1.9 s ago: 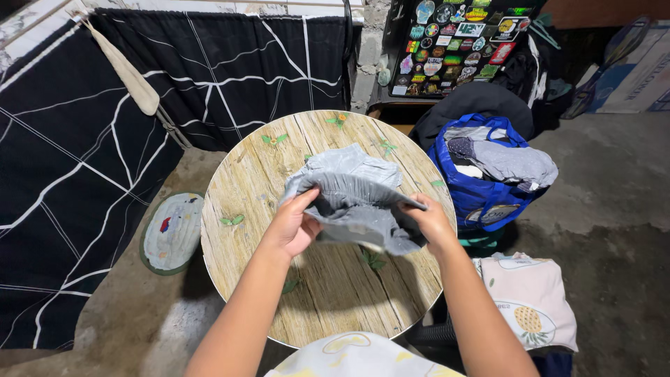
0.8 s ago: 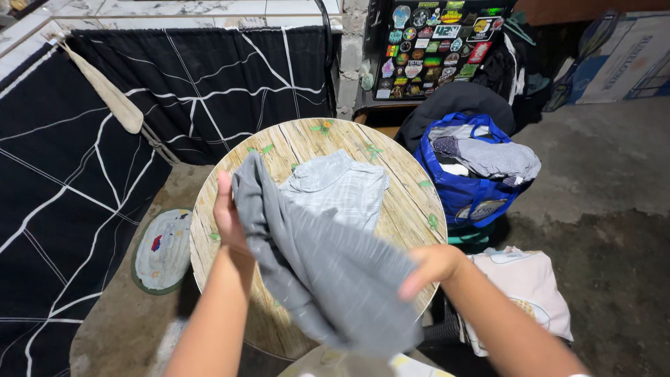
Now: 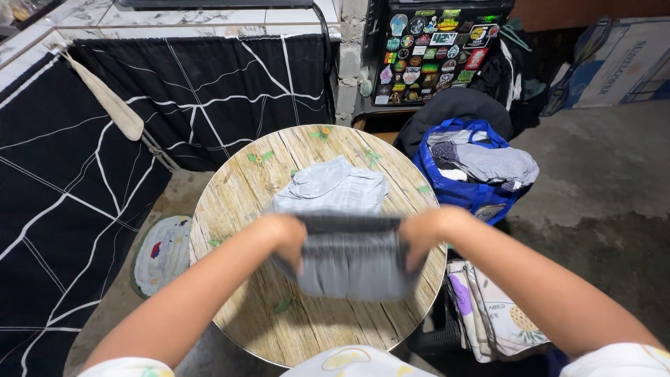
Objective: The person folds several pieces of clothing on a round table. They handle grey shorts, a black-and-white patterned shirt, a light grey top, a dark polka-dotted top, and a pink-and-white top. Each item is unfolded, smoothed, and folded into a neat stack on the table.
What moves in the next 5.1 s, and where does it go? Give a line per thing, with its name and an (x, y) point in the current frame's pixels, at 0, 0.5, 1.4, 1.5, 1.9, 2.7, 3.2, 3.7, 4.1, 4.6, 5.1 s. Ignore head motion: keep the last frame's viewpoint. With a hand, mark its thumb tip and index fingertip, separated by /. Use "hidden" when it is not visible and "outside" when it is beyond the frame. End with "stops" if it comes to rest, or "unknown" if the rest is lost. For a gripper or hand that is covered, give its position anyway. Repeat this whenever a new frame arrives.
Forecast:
dark grey dotted shorts: (351, 257) (360, 245) (321, 210) (324, 206) (339, 186) (354, 222) (364, 197) (429, 209) (428, 243) (396, 302) (390, 294)
left hand: (295, 257)/(294, 241) (317, 245)/(302, 233) (317, 165)/(324, 154) (316, 161)/(323, 151) (256, 145)/(270, 130) (364, 182)/(364, 163) (344, 161)/(346, 153) (389, 172)/(408, 127) (379, 268)/(397, 260) (365, 350)/(370, 333) (343, 297)/(317, 275)
right hand: (414, 269)/(410, 245) (404, 239)/(415, 223) (350, 253)/(339, 225) (347, 262)/(338, 218) (431, 185)/(430, 180) (393, 177)/(386, 166) (405, 192)/(403, 172) (458, 180)/(446, 153) (480, 278)/(465, 262) (441, 348)/(426, 328) (418, 281)/(442, 256)

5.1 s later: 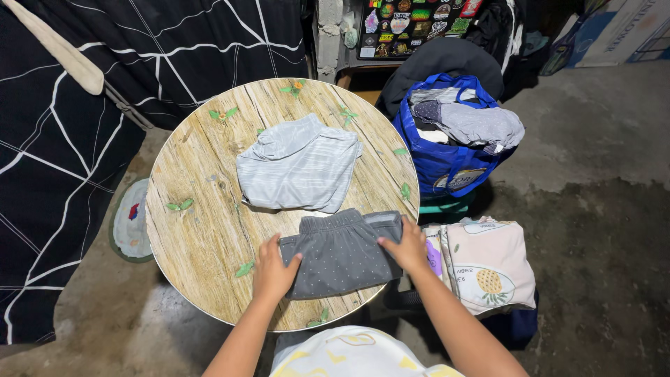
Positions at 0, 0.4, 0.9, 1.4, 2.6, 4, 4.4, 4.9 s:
dark grey dotted shorts: (341, 254) (357, 251) (505, 237) (501, 253) (484, 262) stops
black-and-white patterned shirt with light grey inside: (299, 168) (299, 168) (299, 168) (299, 168) (335, 200) (303, 187) (305, 212) (307, 218)
left hand: (300, 256)/(275, 235) (322, 252)/(318, 244) (471, 202)/(475, 182) (415, 230)/(420, 213) (267, 166)/(268, 159) (327, 215)/(321, 189) (284, 170)/(296, 170) (291, 181)/(293, 203)
right hand: (379, 241)/(405, 217) (386, 250)/(386, 243) (530, 278)/(528, 263) (496, 281)/(531, 271) (382, 208)/(391, 186) (338, 204)/(341, 207) (332, 222)/(347, 189) (362, 198)/(352, 200)

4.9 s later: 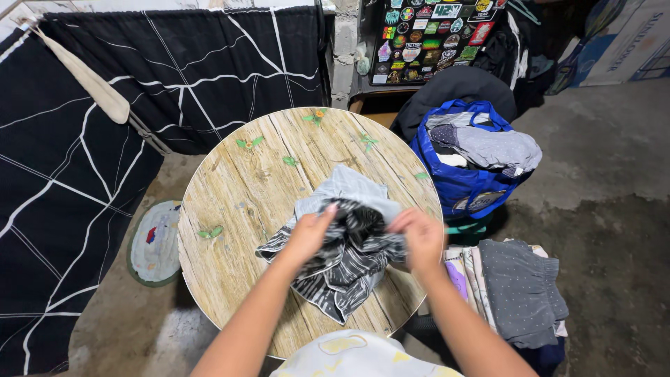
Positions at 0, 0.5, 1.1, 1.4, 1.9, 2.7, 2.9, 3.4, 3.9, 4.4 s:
black-and-white patterned shirt with light grey inside: (340, 241) (401, 213) (386, 251) (360, 217) (329, 232) (358, 150) (347, 179) (326, 224) (368, 210) (357, 208)
left hand: (336, 206)/(335, 228) (394, 276)/(396, 231) (344, 208)/(361, 218) (283, 174)/(303, 180) (279, 169)/(276, 160) (282, 193)/(329, 195) (250, 185)/(262, 175) (305, 218)/(294, 228) (329, 230)/(330, 197) (303, 218)/(306, 190)
right hand: (405, 222)/(397, 224) (383, 210)/(376, 208) (402, 174)/(394, 170) (416, 157)/(407, 151) (356, 227)/(354, 219) (364, 180)/(384, 119) (403, 184)/(420, 132) (346, 248)/(339, 243) (370, 159)/(356, 152) (365, 196)/(358, 181)

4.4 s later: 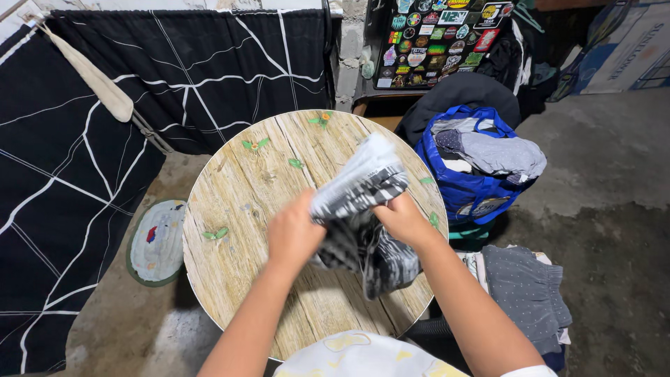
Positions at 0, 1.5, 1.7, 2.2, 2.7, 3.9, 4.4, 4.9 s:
black-and-white patterned shirt with light grey inside: (364, 215) (371, 255) (349, 233) (355, 209) (322, 216) (316, 216) (326, 215) (327, 222)
left hand: (310, 224)/(314, 196) (380, 275)/(389, 256) (325, 221)/(329, 209) (216, 164)/(222, 160) (315, 229)/(303, 215) (335, 272)/(303, 282) (281, 217)/(290, 223) (282, 204)/(295, 209)
right hand: (372, 203)/(366, 187) (343, 214)/(345, 197) (356, 253)/(349, 223) (544, 132)/(527, 117) (368, 236)/(380, 235) (358, 251)/(357, 246) (418, 208)/(413, 209) (424, 214)/(427, 224)

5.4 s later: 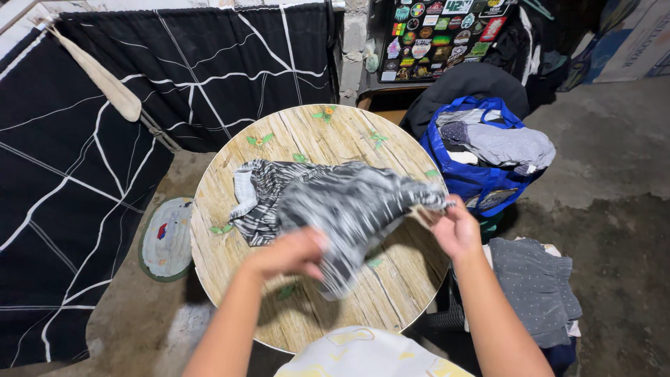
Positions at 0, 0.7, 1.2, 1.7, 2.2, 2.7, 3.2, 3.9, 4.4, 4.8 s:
black-and-white patterned shirt with light grey inside: (335, 215) (359, 228) (336, 223) (368, 195) (342, 227) (337, 234) (350, 229) (348, 190) (334, 219) (328, 219)
left hand: (318, 242)/(325, 241) (373, 233)/(367, 217) (312, 160)/(308, 157) (291, 138)/(285, 146) (270, 193)/(260, 194) (282, 222)/(280, 229) (284, 228)/(284, 229) (230, 154)/(218, 160) (269, 245)/(259, 233) (278, 246)/(267, 243)
right hand: (447, 207)/(448, 200) (446, 161)/(434, 151) (392, 232)/(387, 231) (468, 146)/(458, 141) (456, 166)/(462, 148) (390, 226)/(393, 236) (463, 191)/(466, 179) (519, 182)/(525, 163) (414, 219)/(414, 216) (378, 214)/(382, 204)

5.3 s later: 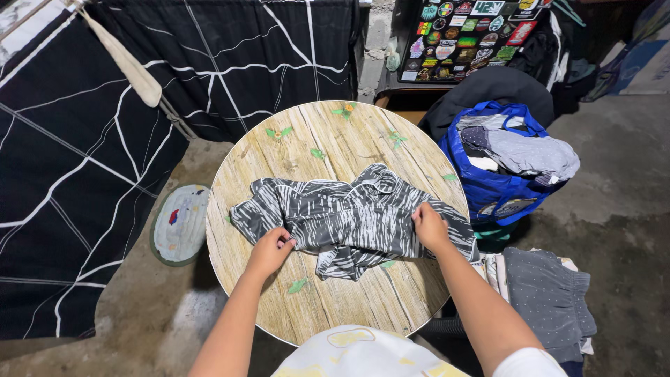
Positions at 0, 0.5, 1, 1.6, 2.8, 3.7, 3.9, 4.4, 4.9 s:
black-and-white patterned shirt with light grey inside: (345, 220) (347, 231) (350, 233) (368, 225) (363, 220) (358, 234) (355, 238) (356, 234) (379, 227)
left hand: (295, 241)/(287, 238) (300, 249)/(293, 244) (296, 230)/(292, 227) (303, 194)/(290, 193) (298, 166)/(294, 170) (340, 242)/(361, 226) (344, 226)/(359, 212) (355, 222)/(358, 213) (353, 219)/(358, 194)
right hand: (415, 216)/(419, 215) (419, 225)/(419, 228) (421, 230)/(425, 224) (449, 197)/(453, 192) (451, 169)/(450, 177) (382, 226)/(376, 211) (377, 226)/(379, 214) (362, 249)/(372, 237) (409, 181)/(408, 176)

